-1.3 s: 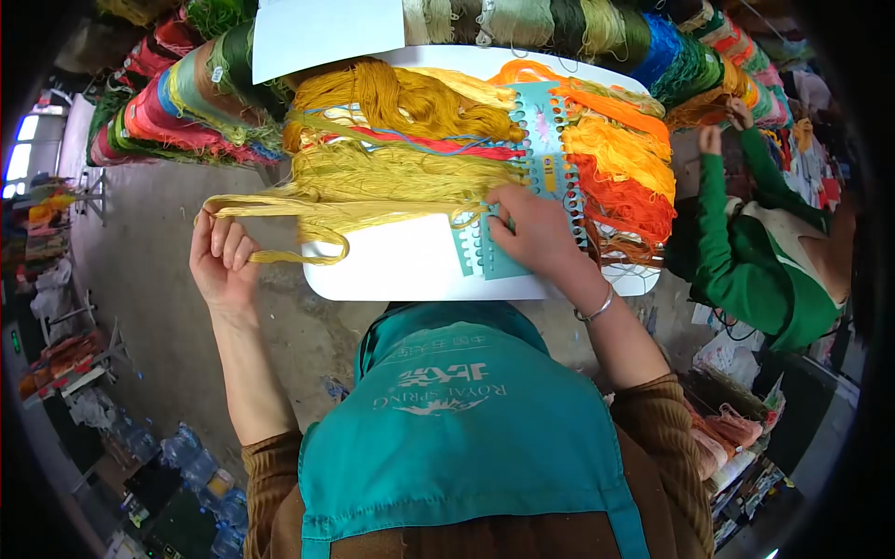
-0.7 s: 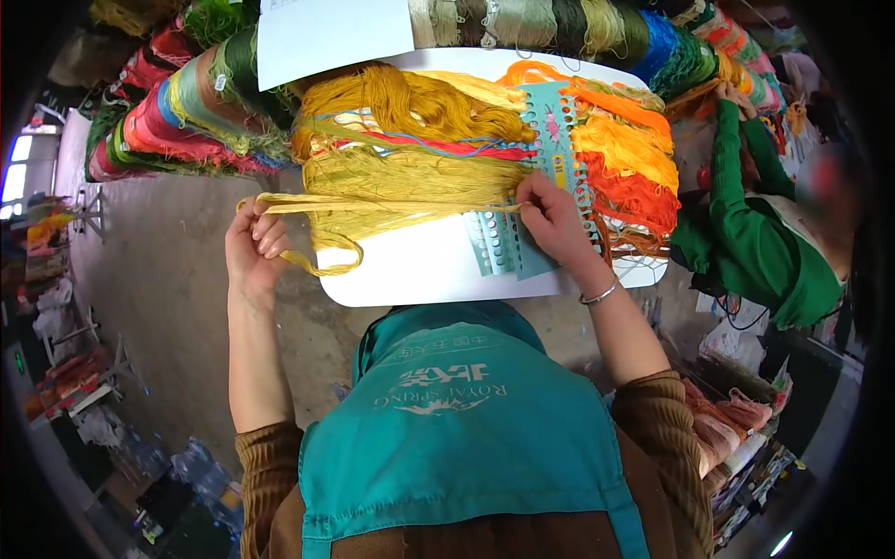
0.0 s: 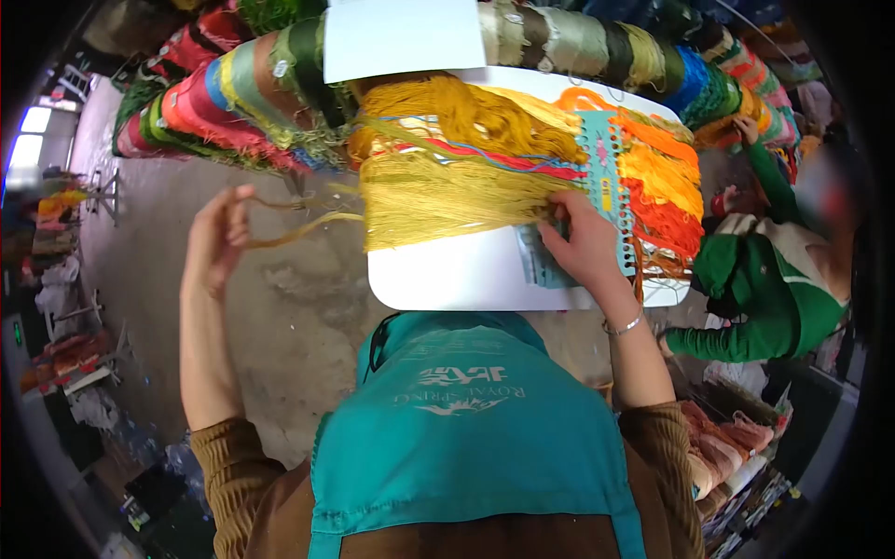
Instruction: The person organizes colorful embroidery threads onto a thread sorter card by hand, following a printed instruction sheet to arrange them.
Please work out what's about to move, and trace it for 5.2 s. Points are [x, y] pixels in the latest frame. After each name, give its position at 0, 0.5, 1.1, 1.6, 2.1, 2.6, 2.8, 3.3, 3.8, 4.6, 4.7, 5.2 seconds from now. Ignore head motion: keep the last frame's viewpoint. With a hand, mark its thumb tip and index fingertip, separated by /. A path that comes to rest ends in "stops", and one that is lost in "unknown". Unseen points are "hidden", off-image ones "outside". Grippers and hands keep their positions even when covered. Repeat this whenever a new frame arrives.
yellow-olive embroidery thread strand: [252, 240] [380, 220] [397, 204] [406, 207] [416, 207] [425, 206] [425, 205] [426, 227] [441, 219] [445, 213] [445, 212] [445, 204]
left hand: [228, 189]/[250, 193] [362, 198]/[410, 176] [401, 208]/[400, 164] [417, 216]/[406, 171] [430, 219]/[414, 176] [439, 221]/[424, 176] [440, 223]/[423, 176] [415, 205]/[441, 201] [416, 205]/[454, 186] [427, 208]/[453, 185] stops
right hand: [543, 229]/[552, 204] [387, 217]/[387, 214] [428, 215]/[426, 211] [443, 216]/[440, 216] [456, 219]/[455, 219] [465, 219]/[465, 219] [465, 220]/[465, 220] [477, 204]/[472, 216] [450, 218]/[449, 212] [453, 218]/[458, 218] [453, 218]/[458, 217] [465, 215]/[465, 211]

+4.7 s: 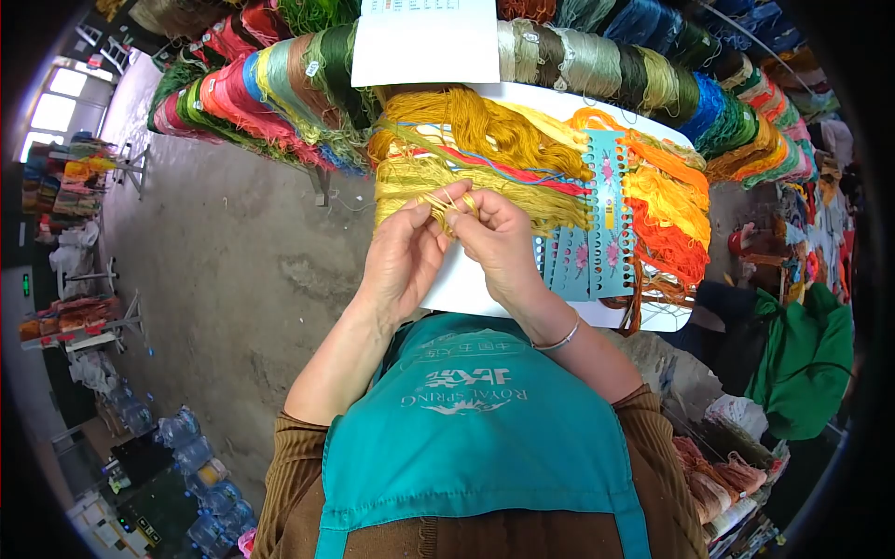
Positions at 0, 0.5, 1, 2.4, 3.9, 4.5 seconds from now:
yellow-olive embroidery thread strand: [442, 210] [443, 202] [438, 203] [307, 235] [544, 229] [543, 225]
yellow-olive embroidery thread strand: hidden hidden hidden [743, 213] [594, 234] [586, 239]
teal thread sorter card: [554, 259] [554, 259] [554, 259] [554, 259] [562, 269] [569, 269]
left hand: [424, 202]/[453, 187] [423, 200]/[451, 187] [421, 201]/[448, 192] [336, 205]/[335, 224] [571, 237]/[571, 243] [564, 233]/[565, 241]
right hand: [449, 215]/[453, 215] [460, 214]/[461, 210] [457, 214]/[456, 208] [734, 222]/[729, 206] [584, 235]/[586, 230] [572, 237]/[578, 229]

